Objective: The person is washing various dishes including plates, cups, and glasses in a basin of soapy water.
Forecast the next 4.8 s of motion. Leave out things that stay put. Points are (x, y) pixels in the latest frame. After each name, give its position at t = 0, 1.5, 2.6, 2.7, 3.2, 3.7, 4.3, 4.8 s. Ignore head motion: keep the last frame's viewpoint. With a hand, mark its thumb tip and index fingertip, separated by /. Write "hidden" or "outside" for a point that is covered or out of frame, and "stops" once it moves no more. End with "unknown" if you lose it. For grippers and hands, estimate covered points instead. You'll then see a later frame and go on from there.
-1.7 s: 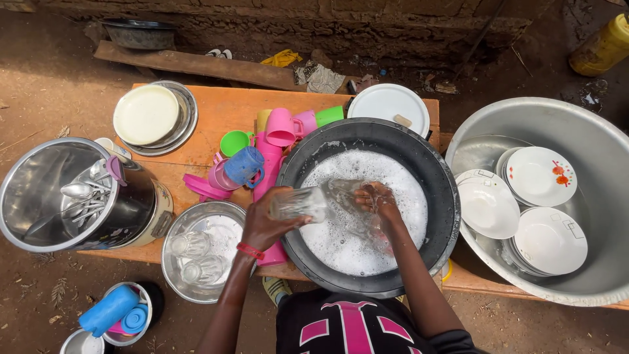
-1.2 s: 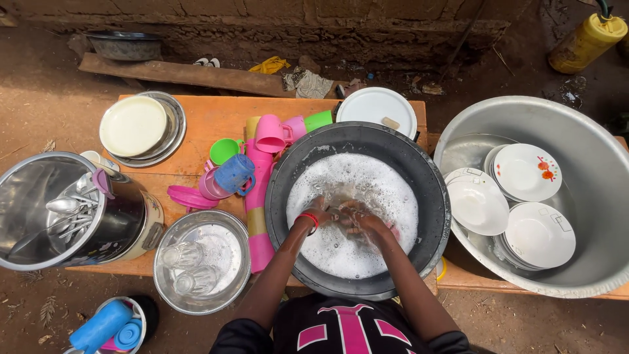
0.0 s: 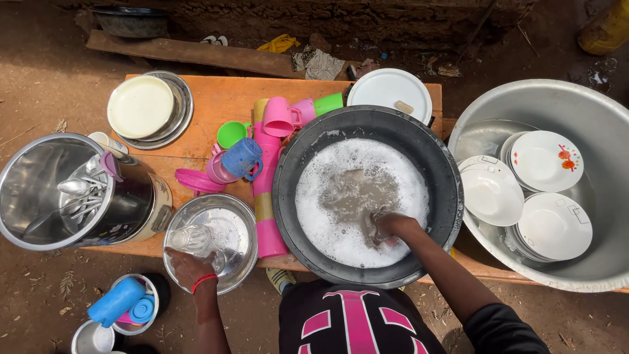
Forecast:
clear ribbed drinking glass: (204, 263) (362, 157) hidden hidden hidden hidden hidden hidden
clear ribbed drinking glass: (190, 239) (190, 239) (183, 246) (178, 246) (181, 246) (308, 211) hidden hidden
pink and purple dishcloth: (381, 236) (367, 246) (364, 245) (363, 245) (362, 246) (366, 237) hidden hidden
left hand: (217, 252)/(162, 250) (357, 144)/(338, 150) (200, 226)/(171, 242) (193, 227)/(167, 242) (196, 228)/(170, 251) (310, 199)/(286, 196) (347, 179)/(336, 193) (367, 197)/(331, 201)
right hand: (373, 230)/(381, 207) (360, 256)/(360, 244) (350, 252)/(355, 247) (350, 251)/(352, 248) (349, 253)/(360, 242) (354, 243)/(362, 229) (389, 198)/(390, 196) (370, 205)/(376, 199)

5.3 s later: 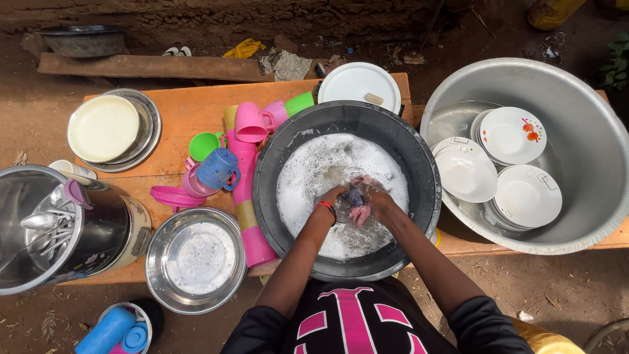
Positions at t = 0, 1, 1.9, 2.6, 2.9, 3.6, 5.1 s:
clear ribbed drinking glass: hidden (321, 179) (319, 176) (313, 149) (316, 148) (318, 165) (293, 162)
pink and purple dishcloth: (358, 202) (328, 175) (318, 173) (319, 155) (322, 158) (322, 168) (353, 182)
left hand: (343, 187)/(342, 193) (309, 162)/(319, 164) (305, 157)/(315, 160) (311, 151)/(318, 151) (315, 150)/(335, 145) (314, 151)/(317, 146) (290, 150)/(298, 151)
right hand: (359, 182)/(352, 185) (342, 205)/(325, 188) (314, 184)/(312, 180) (321, 162)/(318, 160) (332, 160)/(324, 153) (321, 186)/(323, 172) (375, 167)/(368, 171)

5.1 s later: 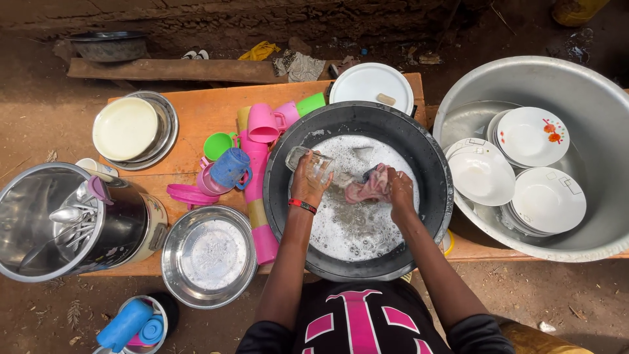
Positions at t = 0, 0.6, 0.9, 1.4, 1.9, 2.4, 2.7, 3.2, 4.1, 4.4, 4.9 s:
clear ribbed drinking glass: (309, 165) (320, 170) (315, 170) (320, 185) (334, 178) (354, 187) (344, 187) (356, 214) (323, 193) stops
pink and purple dishcloth: (369, 186) (369, 193) (351, 185) (337, 164) (349, 162) (364, 159) (366, 160) (375, 182) (346, 183) (347, 179) (401, 192)
small beige soap bar: (385, 99) (385, 99) (385, 99) (385, 99) (385, 99) (385, 99) (385, 99) (385, 99) (391, 82) (390, 84) hidden
left hand: (307, 153)/(314, 154) (336, 168)/(319, 157) (335, 172)/(321, 158) (340, 174)/(330, 159) (362, 176)/(342, 157) (370, 188)/(358, 159) (355, 176)/(355, 162) (370, 204)/(359, 197) (358, 186)/(348, 172) (356, 177)/(351, 173) (408, 199)/(404, 190)
right hand: (392, 172)/(384, 175) (364, 194)/(374, 176) (359, 187)/(370, 166) (337, 160)/(343, 152) (366, 156)/(361, 156) (364, 146)/(361, 157) (362, 150)/(358, 159) (384, 165)/(379, 182) (397, 84)/(394, 92) (389, 99)/(385, 80) (396, 67)/(397, 71)

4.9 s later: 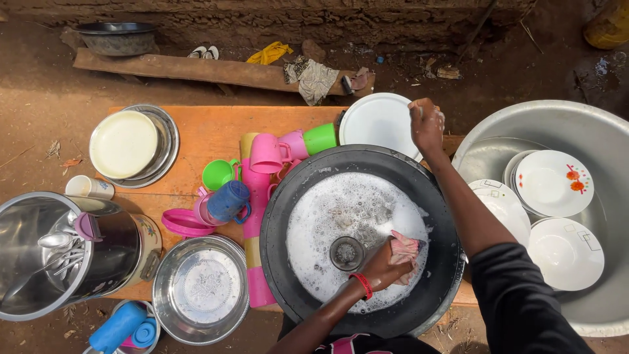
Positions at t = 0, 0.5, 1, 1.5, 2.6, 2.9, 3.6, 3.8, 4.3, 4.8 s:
pink and purple dishcloth: (403, 252) (370, 251) (351, 234) (370, 267) (362, 270) (366, 265) (360, 266) (359, 254) (358, 275) (385, 273)
left hand: (410, 262)/(407, 247) (380, 255)/(367, 249) (344, 234)/(359, 238) (364, 235)/(377, 248) (364, 237)/(369, 250) (362, 239)/(372, 250) (352, 241)/(366, 247) (349, 232)/(367, 234) (321, 227)/(311, 224) (348, 228)/(339, 238)
right hand: (411, 109)/(412, 112) (389, 225)/(389, 222) (346, 265)/(346, 255) (365, 227)/(353, 226) (366, 234)/(353, 232) (423, 173)/(406, 183) (464, 141)/(451, 143) (409, 201)/(401, 197) (378, 255)/(349, 251) (393, 256)/(383, 255)

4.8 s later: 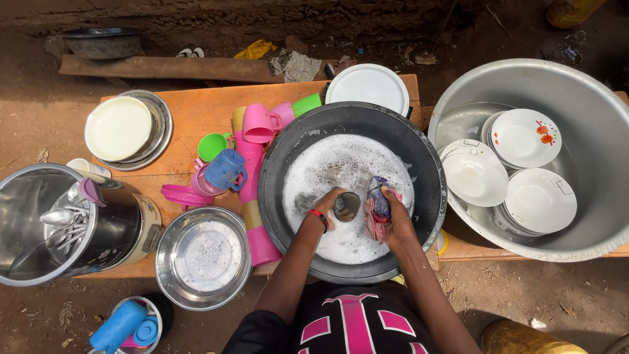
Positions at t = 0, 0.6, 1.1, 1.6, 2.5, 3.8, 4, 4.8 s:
clear ribbed drinking glass: (346, 206) (351, 208) (336, 205) (322, 188) (314, 178) (315, 186) (318, 185) (330, 189)
pink and purple dishcloth: (378, 206) (361, 206) (350, 200) (338, 189) (334, 179) (337, 169) (338, 168) (345, 178)
left hand: (341, 189)/(334, 202) (340, 182)/(349, 187) (335, 173)/(345, 180) (333, 165)/(338, 165) (328, 160)/(340, 158) (337, 159)/(344, 151) (340, 162)/(349, 156) (348, 163)/(352, 158)
right hand: (384, 188)/(376, 192) (354, 219)/(372, 196) (347, 234)/(337, 203) (347, 220)/(331, 197) (335, 196)/(331, 181) (337, 186)/(337, 178) (338, 185)/(342, 186) (344, 192)/(345, 183)

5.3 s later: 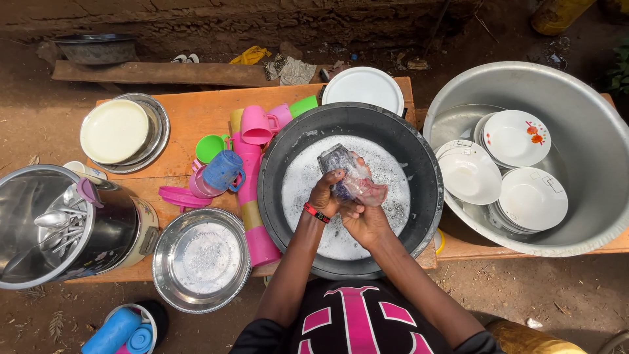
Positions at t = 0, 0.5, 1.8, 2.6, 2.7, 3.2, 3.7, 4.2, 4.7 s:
clear ribbed drinking glass: (343, 169) (347, 167) (356, 169) (331, 168) (333, 170) (332, 172) (349, 176) (363, 192) (337, 192)
pink and purple dishcloth: (356, 181) (348, 175) (359, 184) (387, 199) (386, 197) (395, 194) (359, 183) (374, 165) (336, 174)
left hand: (340, 172)/(356, 161) (355, 166)/(360, 156) (365, 175)/(367, 169) (322, 166)/(333, 152) (326, 167)/(335, 152) (350, 182)/(342, 161) (355, 178)/(353, 161) (382, 208)/(365, 172) (355, 193)/(343, 182)
right hand: (358, 186)/(352, 184) (351, 190)/(354, 189) (363, 194)/(363, 192) (399, 198)/(387, 189) (406, 196)/(393, 185) (418, 192)/(400, 179) (350, 190)/(358, 161) (371, 148)/(372, 150) (331, 182)/(338, 162)

